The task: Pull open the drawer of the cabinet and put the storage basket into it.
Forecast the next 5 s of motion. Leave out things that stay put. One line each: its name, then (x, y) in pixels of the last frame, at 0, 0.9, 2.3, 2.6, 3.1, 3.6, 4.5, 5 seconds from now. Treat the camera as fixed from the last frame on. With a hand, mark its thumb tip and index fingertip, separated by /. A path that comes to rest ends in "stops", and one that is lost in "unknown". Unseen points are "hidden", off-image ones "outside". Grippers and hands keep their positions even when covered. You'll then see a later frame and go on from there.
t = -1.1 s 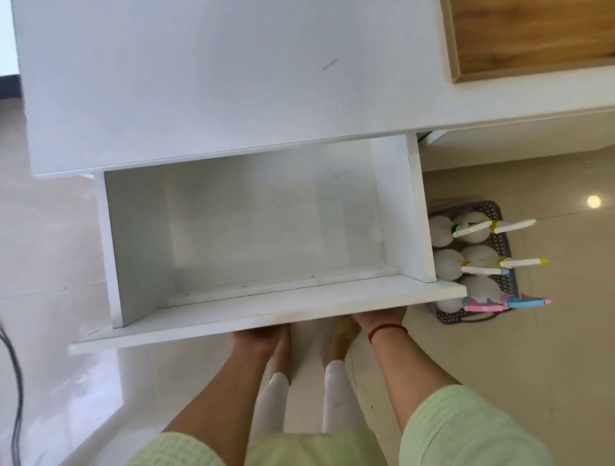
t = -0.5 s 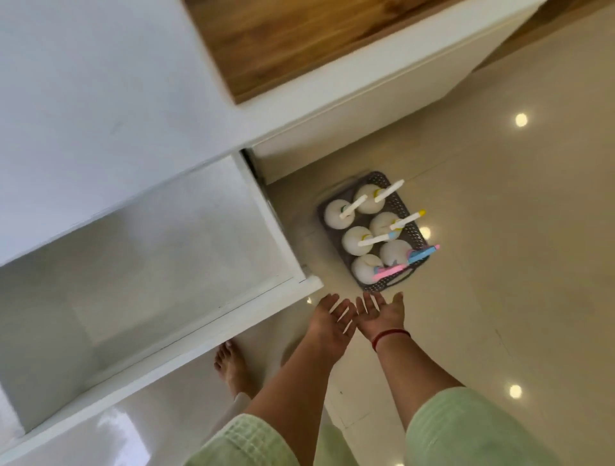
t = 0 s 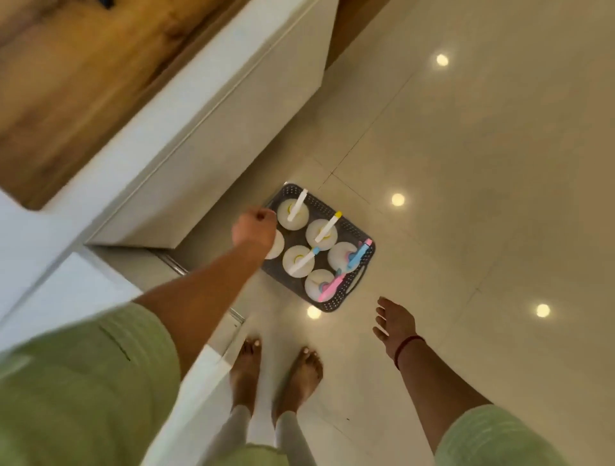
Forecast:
gray storage basket of spray bottles: (312, 248) (308, 246) (308, 223) (236, 256) (82, 383) outside (72, 419) (96, 398)
left hand: (267, 213)/(271, 216) (257, 227)/(254, 225) (196, 225)/(198, 223) (106, 289)/(108, 265) outside outside outside outside/(40, 464)
right hand: (377, 299)/(375, 300) (344, 281)/(345, 280) (406, 256)/(403, 248) (345, 253)/(344, 247) (227, 329)/(209, 340) (96, 416)/(70, 435) (131, 347)/(140, 345) (153, 333)/(164, 328)

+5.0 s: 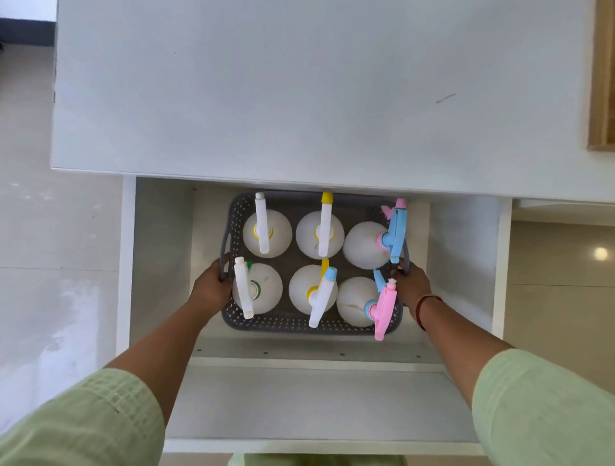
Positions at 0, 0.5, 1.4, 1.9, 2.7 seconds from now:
white cabinet drawer: (312, 312) (312, 312) (309, 292) (311, 278) (314, 217)
gray storage basket of spray bottles: (313, 264) (315, 261) (310, 290) stops
left hand: (233, 278)/(229, 257) (233, 288)/(226, 269) (190, 439)/(154, 461) (216, 429)/(206, 407) (133, 222)/(192, 239)
right hand: (392, 268)/(390, 268) (391, 276)/(408, 260) (494, 440)/(484, 443) (504, 404)/(437, 385) (532, 233)/(459, 253)

